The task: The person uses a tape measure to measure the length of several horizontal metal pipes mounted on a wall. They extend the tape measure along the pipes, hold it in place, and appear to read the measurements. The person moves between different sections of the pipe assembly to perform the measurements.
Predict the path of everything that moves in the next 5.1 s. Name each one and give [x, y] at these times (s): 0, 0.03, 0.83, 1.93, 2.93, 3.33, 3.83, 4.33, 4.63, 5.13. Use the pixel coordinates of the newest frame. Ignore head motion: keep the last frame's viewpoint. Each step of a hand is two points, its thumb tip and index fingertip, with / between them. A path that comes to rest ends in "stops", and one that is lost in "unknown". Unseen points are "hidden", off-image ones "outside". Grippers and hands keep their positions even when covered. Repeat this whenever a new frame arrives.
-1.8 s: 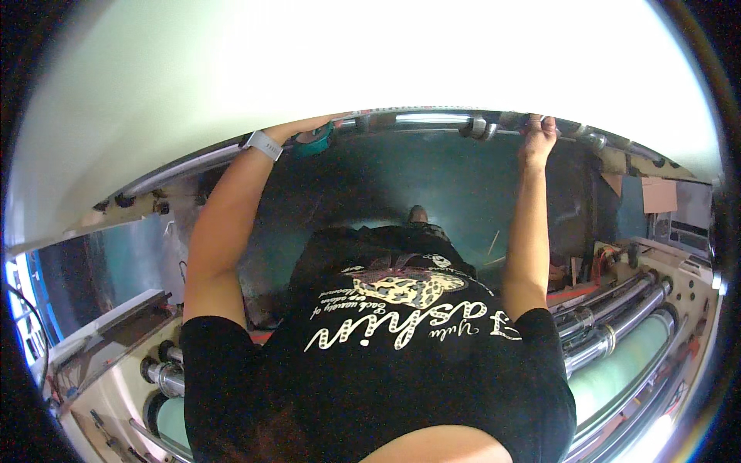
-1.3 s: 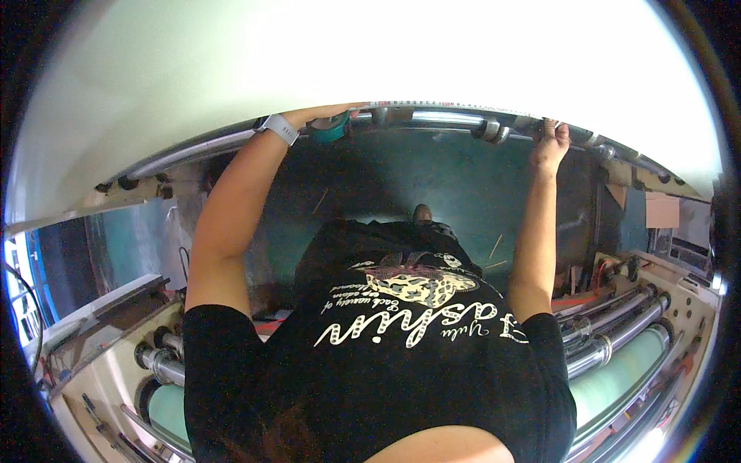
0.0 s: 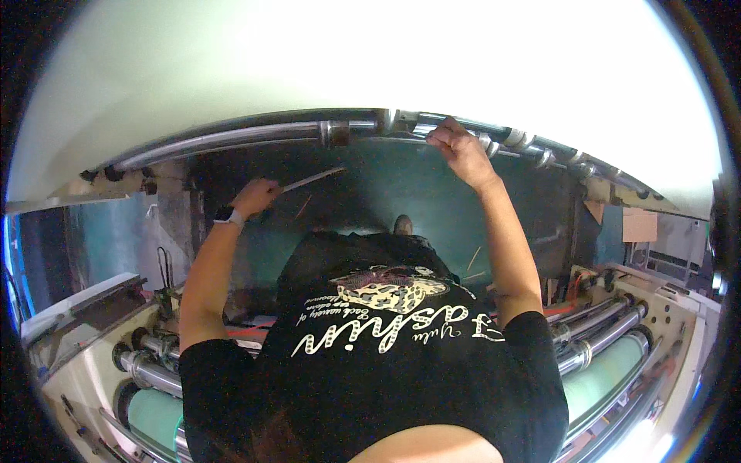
teal tape measure: [262, 208] [256, 213] [247, 250] [226, 231] [185, 241] [199, 237] [194, 241] [208, 232] [206, 243] [193, 239]
metal hex key: [424, 125] [422, 124] [416, 121] [399, 121] hidden hidden hidden hidden hidden hidden
left hand: [281, 188]/[276, 190] [274, 194]/[270, 195] [255, 229]/[253, 229] [250, 210]/[243, 212] [212, 226]/[205, 221] [232, 219]/[221, 218] [221, 222]/[213, 220] [234, 213]/[228, 208] [231, 224]/[225, 219] [213, 234]/[206, 235]
right hand: [438, 143]/[434, 139] [436, 142]/[432, 138] [431, 111]/[432, 95] [401, 134]/[401, 135] [311, 155]/[313, 145] [301, 109]/[298, 103] [316, 110]/[308, 112] [302, 111]/[297, 104] [282, 111]/[281, 103] [272, 93]/[285, 85]

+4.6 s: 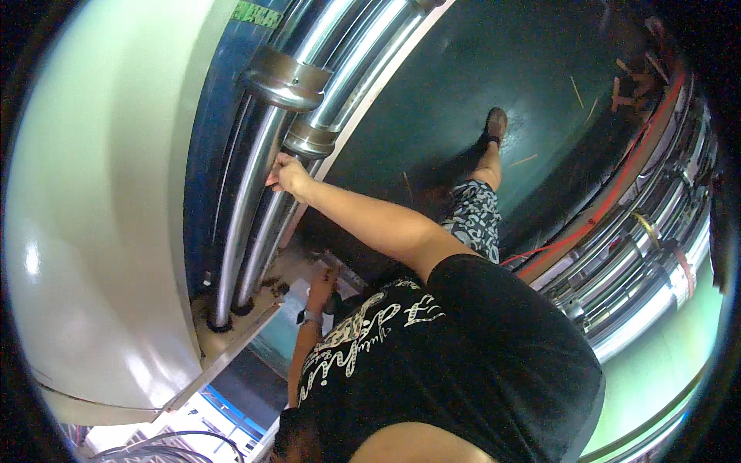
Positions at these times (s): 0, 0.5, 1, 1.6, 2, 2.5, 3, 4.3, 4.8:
teal tape measure: [331, 301] [321, 305] [327, 312] [318, 300] [301, 292] [295, 288] [289, 285] [308, 300] [310, 298]
left hand: [337, 271]/[332, 270] [332, 289]/[330, 292] [336, 284]/[332, 285] [328, 280]/[327, 279] [311, 266]/[309, 264] [302, 270]/[301, 272] [300, 260]/[300, 264] [317, 276]/[316, 276] [316, 269]/[313, 268]
right hand: [275, 168]/[267, 166] [260, 165]/[258, 152] [256, 161]/[253, 147] [268, 138]/[256, 139] [276, 137]/[262, 140] [279, 132]/[263, 142] [280, 137]/[268, 144] [271, 152]/[266, 153] [267, 152]/[265, 154]

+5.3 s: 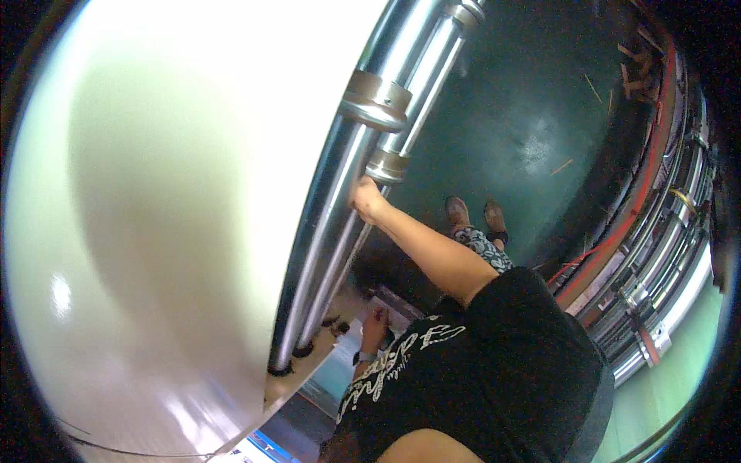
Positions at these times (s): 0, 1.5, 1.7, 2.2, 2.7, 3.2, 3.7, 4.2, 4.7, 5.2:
teal tape measure: [386, 337] hidden hidden [459, 193] [437, 184] [406, 171] [404, 172] [413, 154] [406, 159] [403, 172]
metal hex key: hidden [437, 123] [432, 123] [467, 158] [504, 75] [491, 24] stops
steel shaft collar: [387, 167] [411, 133] [414, 123] stops
left hand: [387, 311]/[386, 310] [406, 137]/[406, 147] [410, 136]/[407, 146] [454, 147]/[423, 143] [444, 146]/[438, 140] [396, 137]/[396, 139] [398, 137]/[394, 137] [420, 125]/[387, 130] [414, 127]/[400, 125] [399, 133]/[401, 138]
right hand: [347, 186]/[345, 188] [449, 118]/[449, 116] [440, 120]/[438, 117] [447, 153]/[442, 155] [464, 54]/[471, 55] outside stops

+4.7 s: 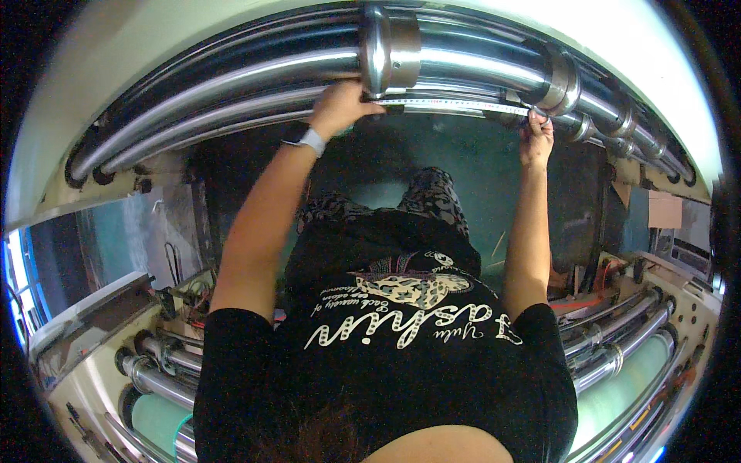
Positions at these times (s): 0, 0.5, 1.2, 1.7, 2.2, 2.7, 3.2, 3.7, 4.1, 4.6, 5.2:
teal tape measure: [338, 118] [324, 123] [347, 116] [348, 116] [351, 117] [349, 124] [326, 121] [323, 121] [339, 123] [352, 126] [322, 126]
left hand: [377, 109]/[370, 95] [364, 99]/[358, 103] [389, 109]/[375, 94] [386, 110]/[375, 91] [386, 106]/[375, 91] [385, 107]/[375, 89] [370, 106]/[363, 91] [364, 94]/[359, 93] [381, 111]/[356, 90] [388, 110]/[367, 94] [359, 101]/[361, 100]

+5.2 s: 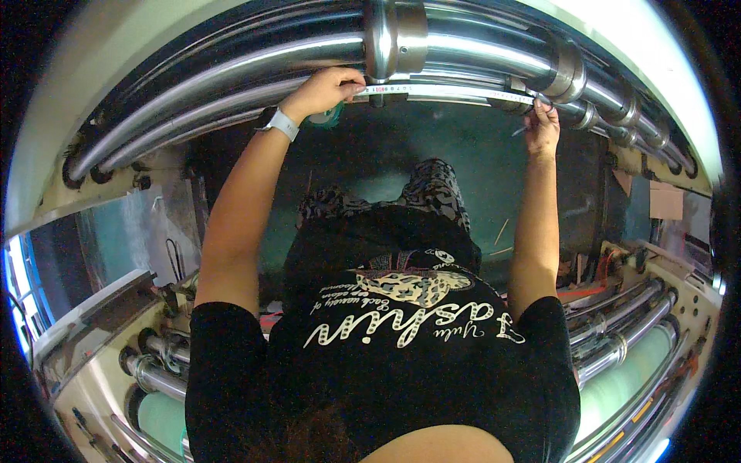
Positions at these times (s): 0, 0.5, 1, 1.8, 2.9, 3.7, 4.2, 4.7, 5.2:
teal tape measure: [325, 115] [326, 112] [325, 112] [318, 114] [313, 116] [331, 110] [334, 111] [354, 106] [354, 107]
left hand: [363, 89]/[364, 87] [365, 86]/[366, 85] [365, 86]/[368, 84] [339, 84]/[333, 88] [338, 91]/[330, 90] [364, 80]/[364, 79] [377, 86]/[364, 72] [391, 93]/[373, 77] [389, 92]/[375, 76]
right hand: [538, 101]/[542, 107] [539, 102]/[540, 106] [537, 102]/[540, 106] [513, 92]/[517, 98] [514, 103]/[513, 109] [538, 99]/[541, 106] stops

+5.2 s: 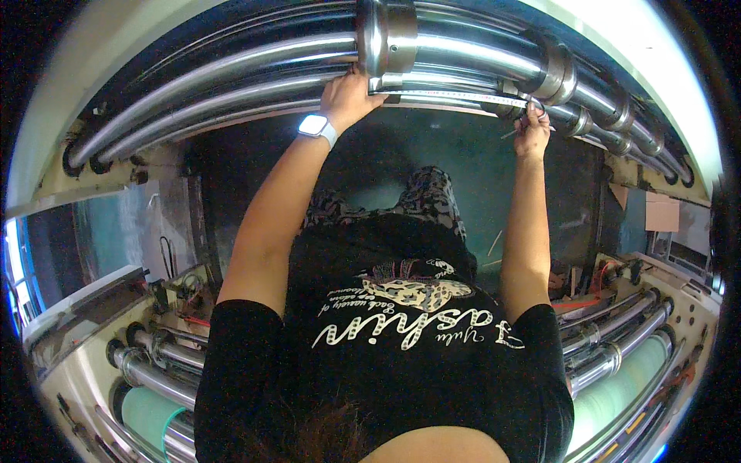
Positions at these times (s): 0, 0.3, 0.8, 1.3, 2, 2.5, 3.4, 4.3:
teal tape measure: [348, 109] [348, 107] [324, 113] stops
left hand: [383, 95]/[370, 79] [384, 96]/[369, 78] [365, 94]/[355, 80] [363, 86]/[361, 86] stops

